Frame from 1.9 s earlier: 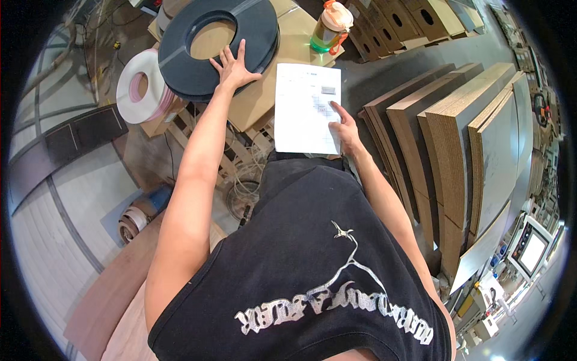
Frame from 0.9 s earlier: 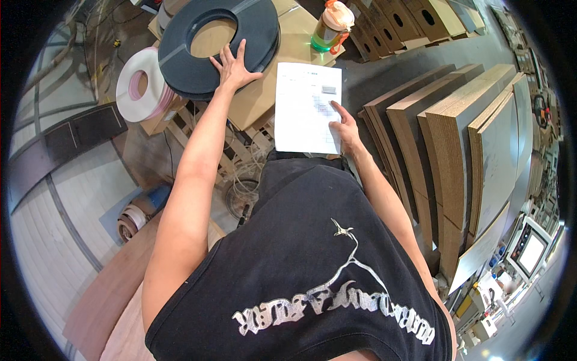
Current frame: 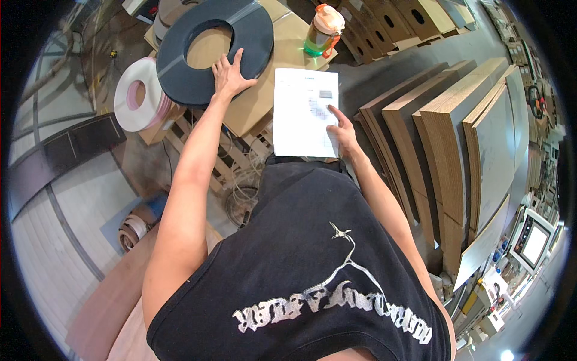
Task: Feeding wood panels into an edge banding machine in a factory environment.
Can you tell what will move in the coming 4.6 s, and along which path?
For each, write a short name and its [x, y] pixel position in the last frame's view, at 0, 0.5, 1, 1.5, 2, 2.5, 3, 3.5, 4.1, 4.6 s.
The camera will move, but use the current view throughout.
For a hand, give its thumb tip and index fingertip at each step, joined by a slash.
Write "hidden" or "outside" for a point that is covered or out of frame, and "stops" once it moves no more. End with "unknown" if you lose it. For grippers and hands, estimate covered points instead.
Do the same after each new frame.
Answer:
white printed paper sheet: [306, 113] [296, 113] [262, 65] [279, 80] hidden hidden hidden hidden hidden hidden
black edge banding roll: [214, 51] [211, 41] [215, 36] [252, 49] hidden hidden hidden hidden hidden hidden
dusty dark gray wood panel: [482, 245] [482, 245] [482, 245] [482, 245] [482, 245] [479, 241] [465, 264] [455, 285] [455, 298] [464, 287]
left hand: [253, 80]/[241, 47] [249, 74]/[235, 39] [253, 67]/[239, 39] [345, 135]/[344, 130] [417, 221]/[415, 218] [457, 244]/[450, 242] [468, 259]/[463, 261] [457, 290]/[456, 286] [472, 291]/[469, 290] [483, 272]/[481, 269]
right hand: [329, 130]/[328, 107] [322, 132]/[321, 107] [284, 92]/[283, 74] [370, 199]/[370, 196] [410, 249]/[408, 244] [462, 270]/[460, 263] [439, 307]/[438, 304] [430, 324]/[427, 322] [430, 326]/[429, 324] [445, 311]/[443, 310]

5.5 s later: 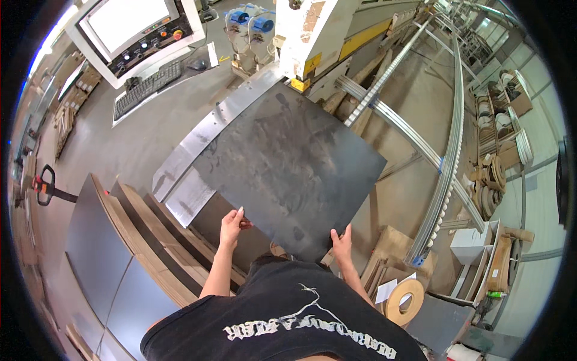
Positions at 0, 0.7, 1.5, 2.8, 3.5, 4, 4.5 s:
dusty dark gray wood panel: [290, 167] [295, 141] [327, 101] [478, 69] stops
left hand: [242, 208]/[244, 219] [262, 189]/[262, 201] [286, 163]/[286, 174] [321, 139]/[316, 142] [398, 181]/[404, 165] [398, 180]/[405, 166] [371, 172]/[373, 154]
right hand: [333, 230]/[344, 220] [348, 208]/[364, 201] [370, 183]/[384, 181] [392, 147]/[387, 147] [347, 178]/[347, 184] [356, 198]/[354, 203] [344, 202]/[345, 205]

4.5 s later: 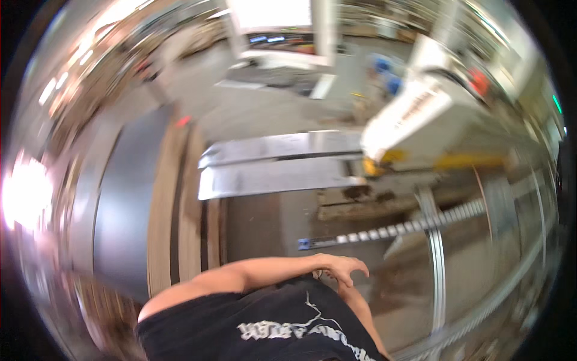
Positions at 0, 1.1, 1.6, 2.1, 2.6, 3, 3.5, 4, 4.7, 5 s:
dark gray wood panel: [122, 198] [122, 198] [117, 241] [143, 256] [174, 277] [190, 280] [265, 272] [308, 268] [282, 240] [282, 229]
left hand: [353, 281]/[371, 269] [119, 236]/[115, 234] [119, 242]/[111, 242] [138, 252]/[128, 253] [148, 292]/[138, 293] [152, 306]/[158, 312] [187, 251]/[186, 258] [247, 217]/[245, 212] [246, 222]/[243, 226] [245, 210]/[245, 215]
right hand: [332, 284]/[331, 286] [133, 239]/[130, 235] [142, 252]/[135, 241] [183, 249]/[195, 232] [235, 252]/[237, 248] [282, 257]/[282, 262] [347, 304]/[342, 304] [352, 326]/[347, 323] [306, 319]/[301, 319] [297, 306]/[292, 305]

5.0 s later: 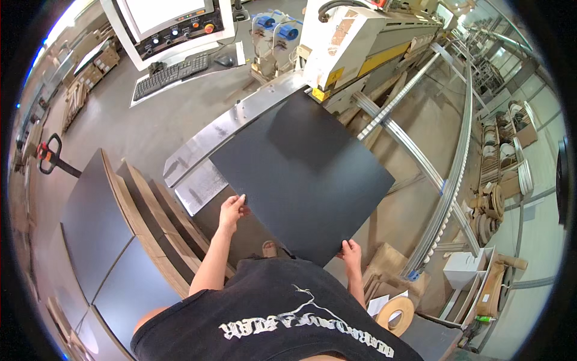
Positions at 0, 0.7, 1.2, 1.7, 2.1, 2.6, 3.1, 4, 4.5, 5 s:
dark gray wood panel: [302, 176] [309, 165] [328, 151] [350, 127] [368, 106] [405, 95] [422, 101] [433, 81] stops
left hand: [244, 196]/[245, 201] [263, 212]/[262, 217] [273, 196]/[273, 205] [285, 183]/[283, 197] [307, 163]/[304, 178] [334, 135]/[333, 147] [343, 127]/[342, 135] [295, 186]/[291, 188] [270, 206]/[270, 207] [244, 214]/[244, 214]
right hand: [345, 241]/[341, 243] [342, 235]/[360, 225] [351, 218]/[369, 212] [360, 211]/[379, 206] [377, 190]/[394, 187] [391, 162]/[406, 163] [407, 143]/[414, 146] [319, 170]/[318, 169] [313, 170]/[315, 173] [313, 169]/[316, 170]

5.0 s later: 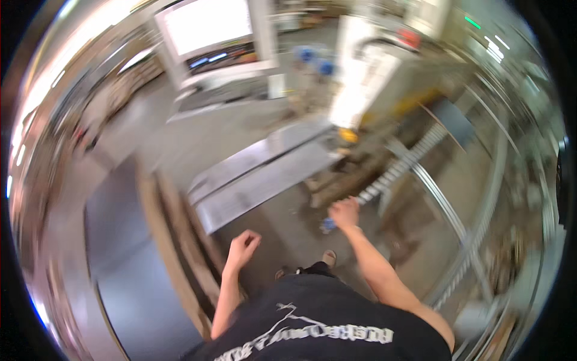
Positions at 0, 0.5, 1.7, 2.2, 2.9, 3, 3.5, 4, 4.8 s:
dark gray wood panel: [140, 302] [140, 302] [170, 312] [255, 282] [278, 279] [285, 279] [331, 247] [312, 247] [315, 223]
left hand: [255, 240]/[255, 239] [127, 264]/[124, 266] [156, 278]/[144, 284] [193, 333]/[183, 339] [202, 341]/[210, 348] [196, 332]/[203, 341] [231, 250]/[229, 258] [229, 236]/[228, 241] [259, 227]/[258, 235]
right hand: [331, 207]/[334, 209] [343, 194]/[345, 197] [234, 305]/[238, 307] [323, 232]/[320, 241] [338, 240]/[339, 248] [345, 246]/[346, 254] [389, 272]/[386, 282] [373, 299]/[367, 299] [339, 285]/[340, 286]

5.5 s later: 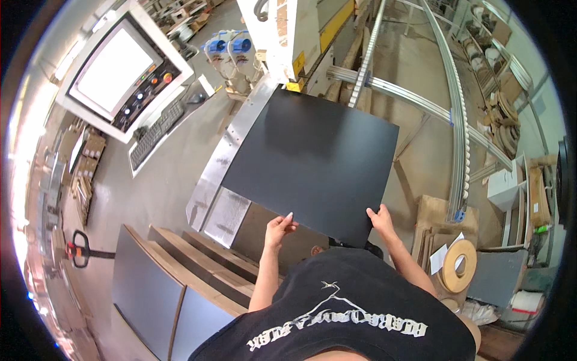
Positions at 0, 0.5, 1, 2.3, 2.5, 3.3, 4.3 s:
dark gray wood panel: [314, 162] [328, 120] [347, 81] [383, 38] stops
dark gray wood panel: [200, 325] [200, 325] [200, 325] [200, 325] [200, 325] [200, 325] outside
left hand: [291, 214]/[292, 222] [300, 191]/[301, 202] [308, 156]/[312, 170] [301, 170]/[303, 176] [291, 180]/[292, 186] [219, 344]/[217, 351] [232, 333]/[227, 345]
right hand: [368, 209]/[374, 208] [375, 187]/[385, 188] [383, 158]/[393, 161] [373, 93]/[376, 86] [338, 111]/[336, 106] [293, 228]/[291, 230] [288, 297]/[290, 293]

